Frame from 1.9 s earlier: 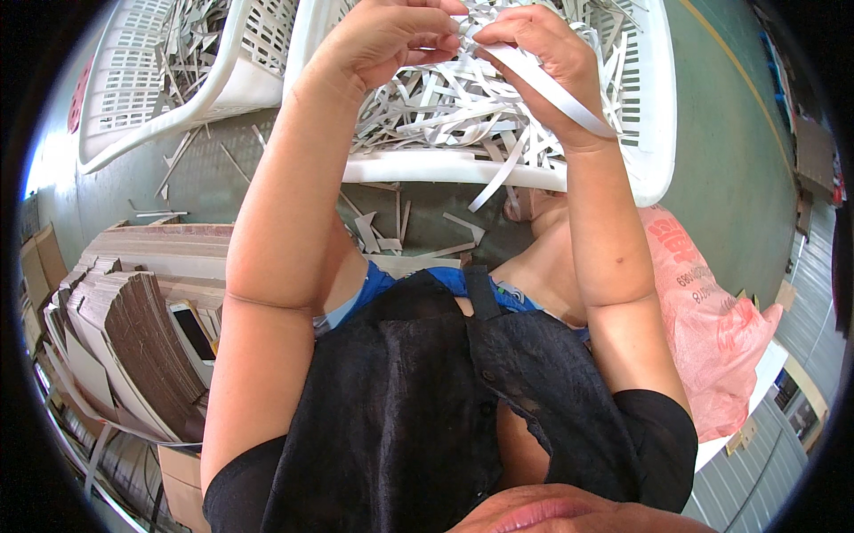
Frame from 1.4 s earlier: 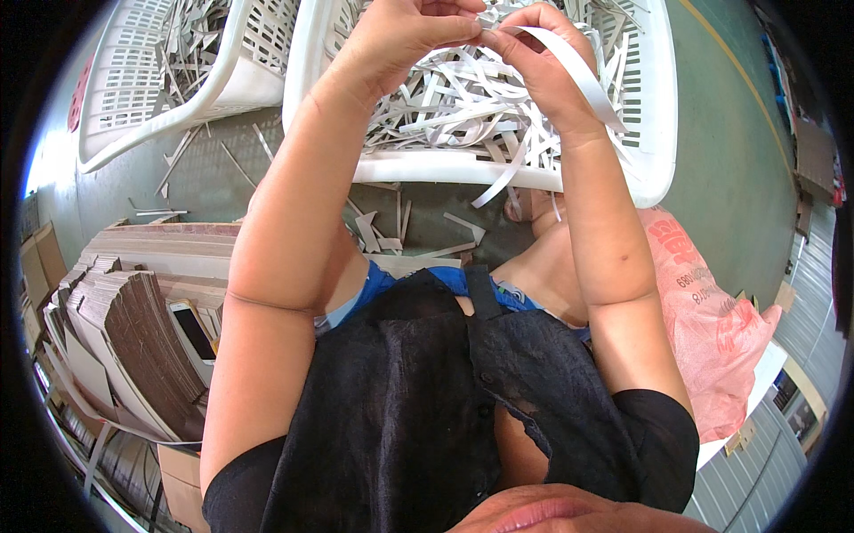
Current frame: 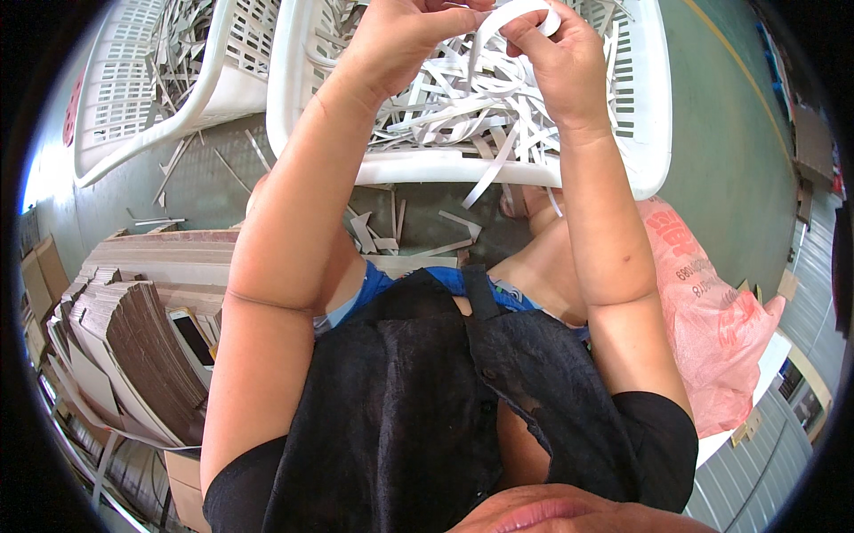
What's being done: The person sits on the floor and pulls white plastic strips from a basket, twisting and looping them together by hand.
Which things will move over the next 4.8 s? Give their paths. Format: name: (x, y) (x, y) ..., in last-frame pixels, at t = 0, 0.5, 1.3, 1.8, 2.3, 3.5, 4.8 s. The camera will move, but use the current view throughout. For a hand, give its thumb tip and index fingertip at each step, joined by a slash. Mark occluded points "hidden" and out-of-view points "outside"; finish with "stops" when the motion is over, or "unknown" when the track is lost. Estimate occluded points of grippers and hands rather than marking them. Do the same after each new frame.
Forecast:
white plastic strip: (518, 9) (567, 3) (532, 47) (561, 30) (485, 53) (547, 62) (491, 2)
left hand: (478, 22)/(477, 3) (455, 4)/outside (448, 22)/(450, 1) (487, 24)/(483, 1) (467, 22)/(468, 1) (462, 28)/(466, 6) (456, 11)/(452, 1)
right hand: (504, 22)/(505, 21) (510, 7)/(517, 14) (467, 33)/(479, 25) (493, 18)/(513, 24) (490, 39)/(480, 9) (488, 44)/(489, 31) (479, 9)/(496, 11)

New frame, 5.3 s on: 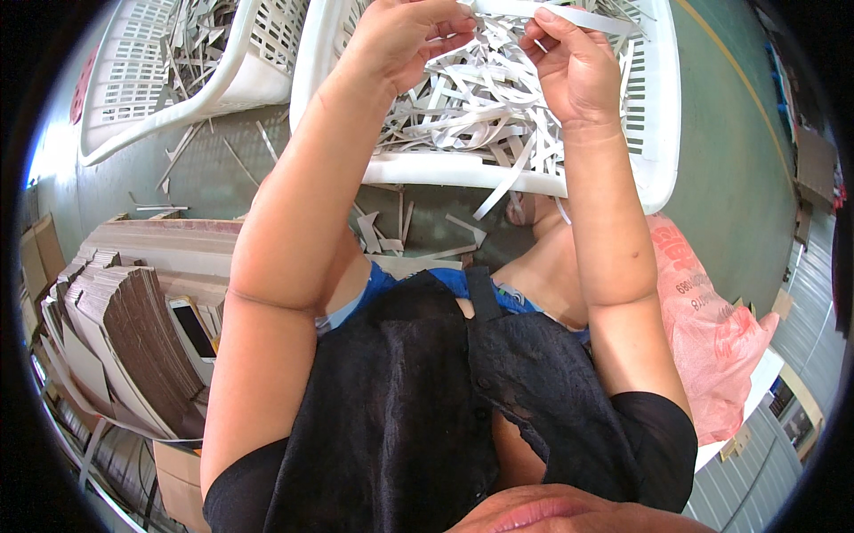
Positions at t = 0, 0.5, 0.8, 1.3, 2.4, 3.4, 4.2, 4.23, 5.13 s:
white plastic strip: (555, 13) (585, 57) (596, 58) (532, 46) (556, 39) (550, 74) (563, 55) (554, 55) (554, 32)
left hand: (454, 3)/outside (480, 25)/(480, 21) (503, 29)/(503, 20) (497, 21)/(503, 34) (500, 21)/(505, 19) (476, 30)/(474, 28) (500, 35)/(497, 24) (498, 33)/(494, 24) (511, 38)/(511, 20)
right hand: (544, 24)/(547, 14) (516, 42)/(529, 34) (522, 36)/(540, 43) (521, 25)/(538, 34) (529, 34)/(523, 38) (502, 56)/(509, 42) (517, 34)/(519, 22) (517, 38)/(518, 23) (524, 29)/(527, 34)

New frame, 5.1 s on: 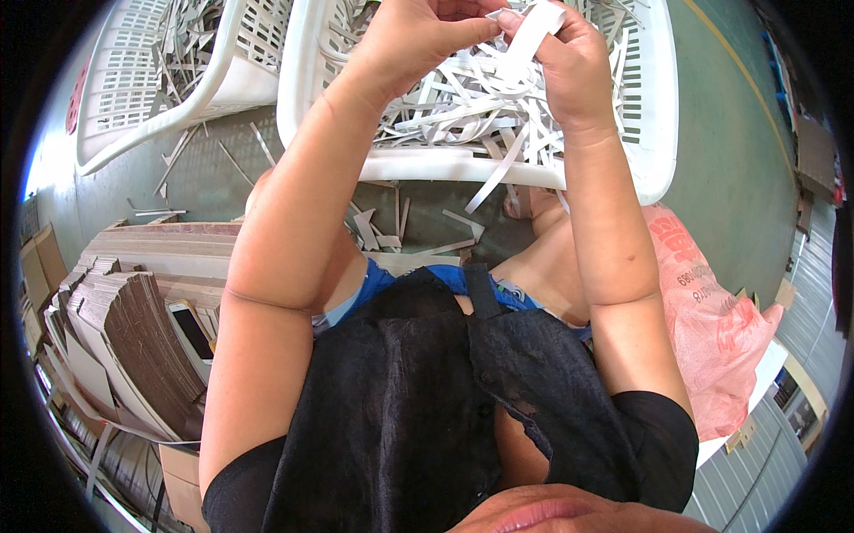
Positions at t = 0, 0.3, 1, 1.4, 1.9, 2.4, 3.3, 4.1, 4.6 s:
white plastic strip: (540, 20) (531, 11) (560, 16) (527, 50) (563, 32) (550, 19) (555, 27) (537, 23) (503, 51)
left hand: (496, 27)/(497, 10) (491, 9)/(498, 5) outside (459, 7)/(455, 2) (487, 13)/outside (488, 17)/(484, 0) (487, 10)/outside outside (467, 5)/outside
right hand: (510, 18)/(513, 23) (511, 10)/(499, 14) (500, 26)/(511, 6) (494, 34)/(502, 19) (505, 16)/(518, 23) (507, 20)/(506, 9) (511, 26)/(518, 34) (473, 47)/(490, 30) (492, 27)/(496, 20)

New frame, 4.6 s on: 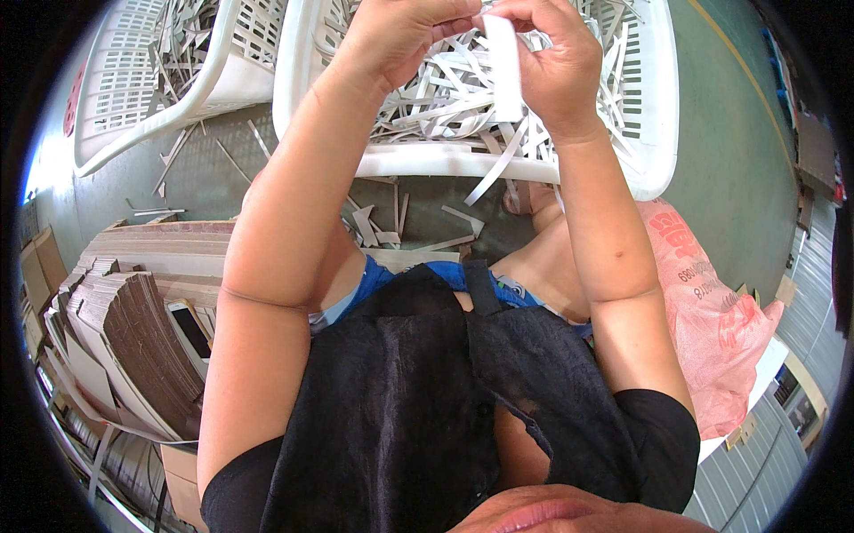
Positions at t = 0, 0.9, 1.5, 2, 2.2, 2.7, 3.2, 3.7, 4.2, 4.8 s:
white plastic strip: (502, 45) (520, 21) (552, 11) (490, 8) (543, 7) (533, 18) (540, 17) (500, 26) (555, 15) (534, 13)
left hand: outside (464, 0)/outside (492, 10)/outside (466, 1)/outside (463, 6)/outside (469, 11)/outside (485, 15)/outside (463, 11)/outside (488, 9)/outside (485, 14)/(476, 1)
right hand: (491, 21)/(495, 14) (490, 22)/(499, 9) (512, 9)/(511, 23) (510, 10)/(523, 13) (504, 19)/outside (502, 13)/(513, 7) (502, 13)/(507, 19) (483, 34)/(489, 17) (508, 9)/(509, 25) (499, 3)/(504, 8)

